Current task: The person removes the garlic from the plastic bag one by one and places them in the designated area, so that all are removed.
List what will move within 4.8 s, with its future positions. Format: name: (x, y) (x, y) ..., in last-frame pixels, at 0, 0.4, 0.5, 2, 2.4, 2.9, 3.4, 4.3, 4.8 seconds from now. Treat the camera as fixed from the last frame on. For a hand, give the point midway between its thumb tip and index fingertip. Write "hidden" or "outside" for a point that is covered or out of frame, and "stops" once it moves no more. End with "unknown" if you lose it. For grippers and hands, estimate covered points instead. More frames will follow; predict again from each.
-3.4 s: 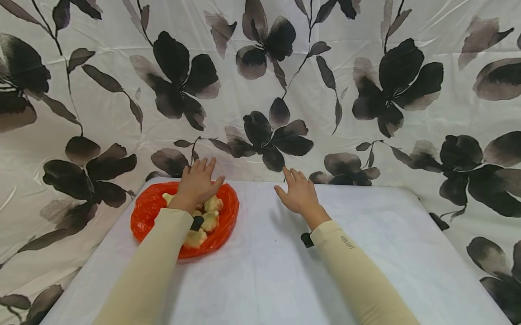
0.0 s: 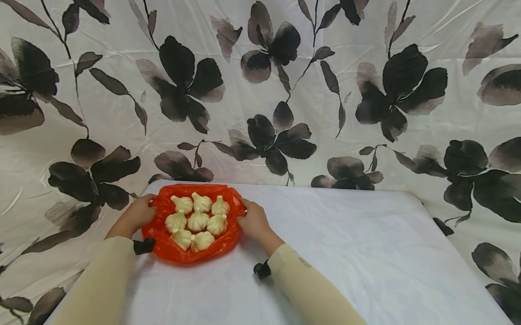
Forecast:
red plastic bag of garlic: (194, 223) (206, 223) (209, 223) (268, 224) (280, 225) (285, 225) stops
white garlic bulb: (203, 241) (217, 241) (219, 242) (278, 243) (289, 244) (296, 244) stops
white garlic bulb: (217, 225) (231, 225) (233, 225) (288, 227) (299, 227) (305, 227) stops
white garlic bulb: (198, 221) (211, 221) (214, 222) (267, 222) (277, 223) (283, 223) stops
left hand: (151, 202) (167, 201) (170, 201) (225, 202) (235, 201) (240, 202) (238, 203) stops
right hand: (233, 206) (244, 206) (246, 205) (300, 207) (311, 208) (319, 209) (318, 208) (315, 204) (297, 210)

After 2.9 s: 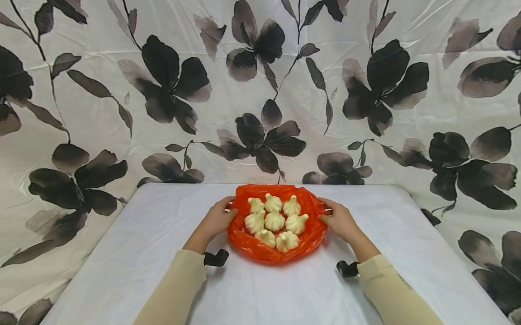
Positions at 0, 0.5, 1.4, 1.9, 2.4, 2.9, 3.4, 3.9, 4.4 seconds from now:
white garlic bulb: (287, 242) (287, 241) (287, 242) (287, 242) (287, 242) (286, 242) (285, 243) (289, 236) (299, 222)
right hand: (310, 206) (309, 205) (306, 201) (288, 207) (277, 224) (273, 236) (274, 238) (278, 227) (292, 210)

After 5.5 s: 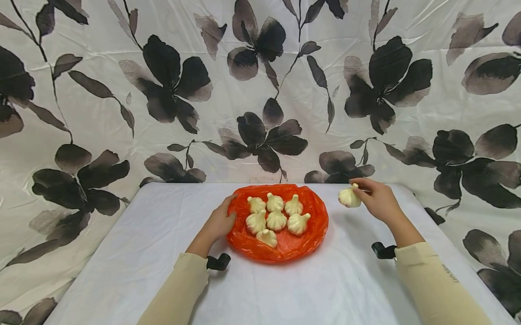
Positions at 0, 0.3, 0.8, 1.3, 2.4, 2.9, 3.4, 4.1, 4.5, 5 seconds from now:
white garlic bulb: (350, 197) (363, 198) (380, 202) (390, 206) (391, 209) stops
right hand: (343, 184) (357, 184) (373, 189) (385, 193) (384, 196) (376, 194) (354, 188) (331, 194) (319, 199) (306, 206)

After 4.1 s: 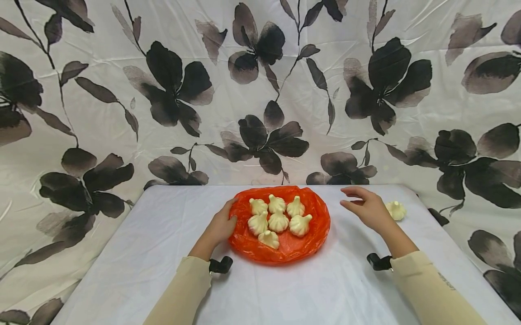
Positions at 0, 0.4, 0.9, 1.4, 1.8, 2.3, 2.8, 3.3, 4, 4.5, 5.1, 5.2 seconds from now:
white garlic bulb: (299, 226) (299, 226) (299, 226) (299, 226) (299, 226) (299, 226) (306, 219) (319, 209) (343, 199) (359, 200) (370, 202) (371, 202)
right hand: (332, 195) (320, 200) (307, 208) (300, 213) (297, 218) (298, 219) (302, 209) (316, 198) (342, 188) (357, 188) (367, 191) (368, 191)

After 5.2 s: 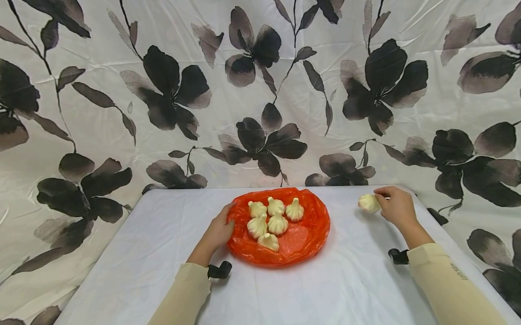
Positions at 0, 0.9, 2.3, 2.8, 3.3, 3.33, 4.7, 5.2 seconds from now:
white garlic bulb: (370, 203) (374, 211) stops
right hand: (367, 192) (371, 200) (364, 199) (341, 196) (321, 198) (320, 198) (279, 205) (270, 209)

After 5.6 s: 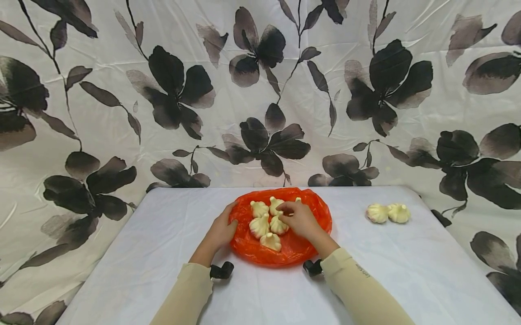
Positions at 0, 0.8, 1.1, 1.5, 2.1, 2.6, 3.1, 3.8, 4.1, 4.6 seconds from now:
white garlic bulb: (279, 225) (281, 224) (286, 221) (291, 218) (311, 214) (332, 214) (354, 215) (382, 217) (391, 220) (399, 224)
right hand: (270, 212) (273, 211) (278, 208) (284, 206) (304, 200) (326, 200) (348, 201) (376, 205) (385, 207) (393, 210)

